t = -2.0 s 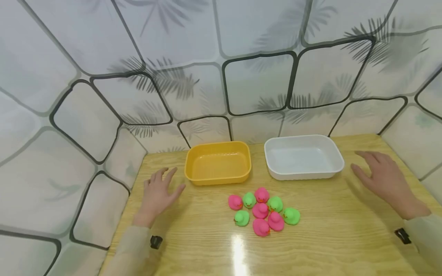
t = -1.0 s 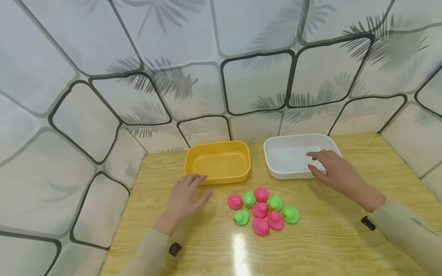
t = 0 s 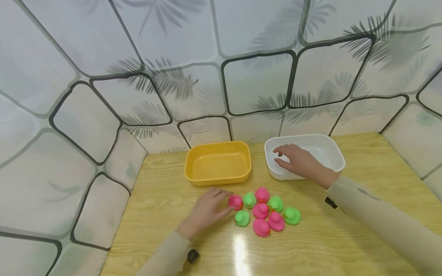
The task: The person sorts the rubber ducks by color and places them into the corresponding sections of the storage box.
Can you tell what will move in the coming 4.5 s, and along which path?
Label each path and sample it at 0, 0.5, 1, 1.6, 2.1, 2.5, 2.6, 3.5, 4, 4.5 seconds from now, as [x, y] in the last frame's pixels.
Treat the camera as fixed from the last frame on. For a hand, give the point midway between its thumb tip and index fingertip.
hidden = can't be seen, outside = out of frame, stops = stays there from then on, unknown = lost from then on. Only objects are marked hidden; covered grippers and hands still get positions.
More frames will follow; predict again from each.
pink rubber duck: [236, 202] [236, 202] [237, 203] [237, 203] [237, 203] [232, 198] [229, 195] [215, 169] [211, 166] [209, 161]
left hand: [234, 201] [238, 201] [238, 202] [239, 202] [238, 202] [233, 198] [230, 195] [215, 168] [213, 165] [210, 160]
right hand: [275, 157] [261, 156] [252, 155] [248, 156] stops

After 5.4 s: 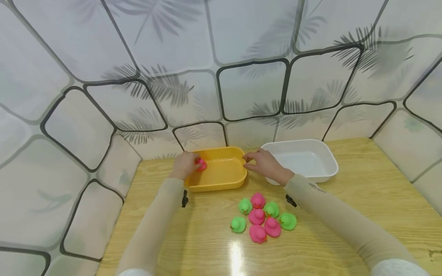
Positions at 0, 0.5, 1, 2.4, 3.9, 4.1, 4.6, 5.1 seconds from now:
pink rubber duck: [258, 233] [258, 233] [258, 233] [258, 233] [260, 233] [257, 227] [237, 199] [223, 175]
left hand: [201, 163] [201, 164] [203, 163] [257, 229] [264, 234] [259, 225] [239, 198] [223, 173]

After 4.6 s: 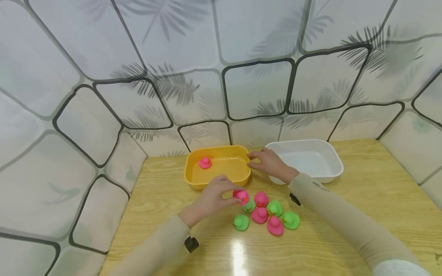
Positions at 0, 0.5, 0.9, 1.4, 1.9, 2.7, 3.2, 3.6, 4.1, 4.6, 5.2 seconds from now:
pink rubber duck: [241, 197] [227, 174] [222, 159] [221, 158] [221, 162] stops
left hand: [243, 196] [227, 172] [224, 159] [222, 156] [222, 161] [220, 158] [230, 167] [241, 180] [253, 197] [261, 209] [264, 212]

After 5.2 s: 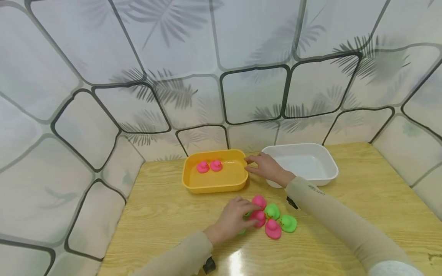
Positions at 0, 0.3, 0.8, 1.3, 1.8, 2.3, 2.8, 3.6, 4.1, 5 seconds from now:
pink rubber duck: [258, 219] [258, 219] [258, 218] [259, 218] [253, 212] [241, 197] [233, 186] [229, 166] [228, 159] [231, 160]
left hand: [261, 215] [261, 215] [261, 215] [261, 216] [255, 210] [243, 195] [235, 183] [230, 165] [230, 158] [232, 157]

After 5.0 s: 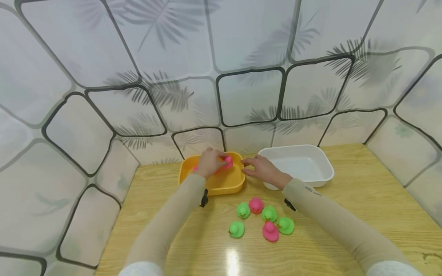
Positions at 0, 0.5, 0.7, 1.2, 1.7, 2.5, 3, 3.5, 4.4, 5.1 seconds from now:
left hand: [229, 160] [230, 164] [231, 165] [229, 161] [227, 163] [243, 196] [258, 216] [267, 225] stops

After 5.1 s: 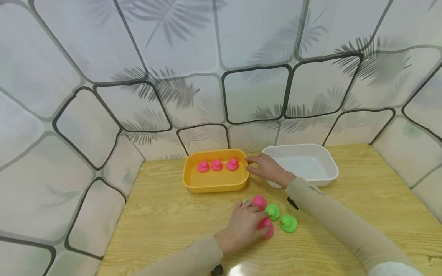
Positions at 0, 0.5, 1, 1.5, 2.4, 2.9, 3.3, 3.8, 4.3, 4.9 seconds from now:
pink rubber duck: [267, 228] [257, 211] [241, 191] [225, 177] [203, 172] [202, 176] stops
left hand: [269, 223] [259, 208] [243, 188] [227, 173] [204, 167] [204, 174] [203, 174] [202, 175] [208, 175] [230, 190]

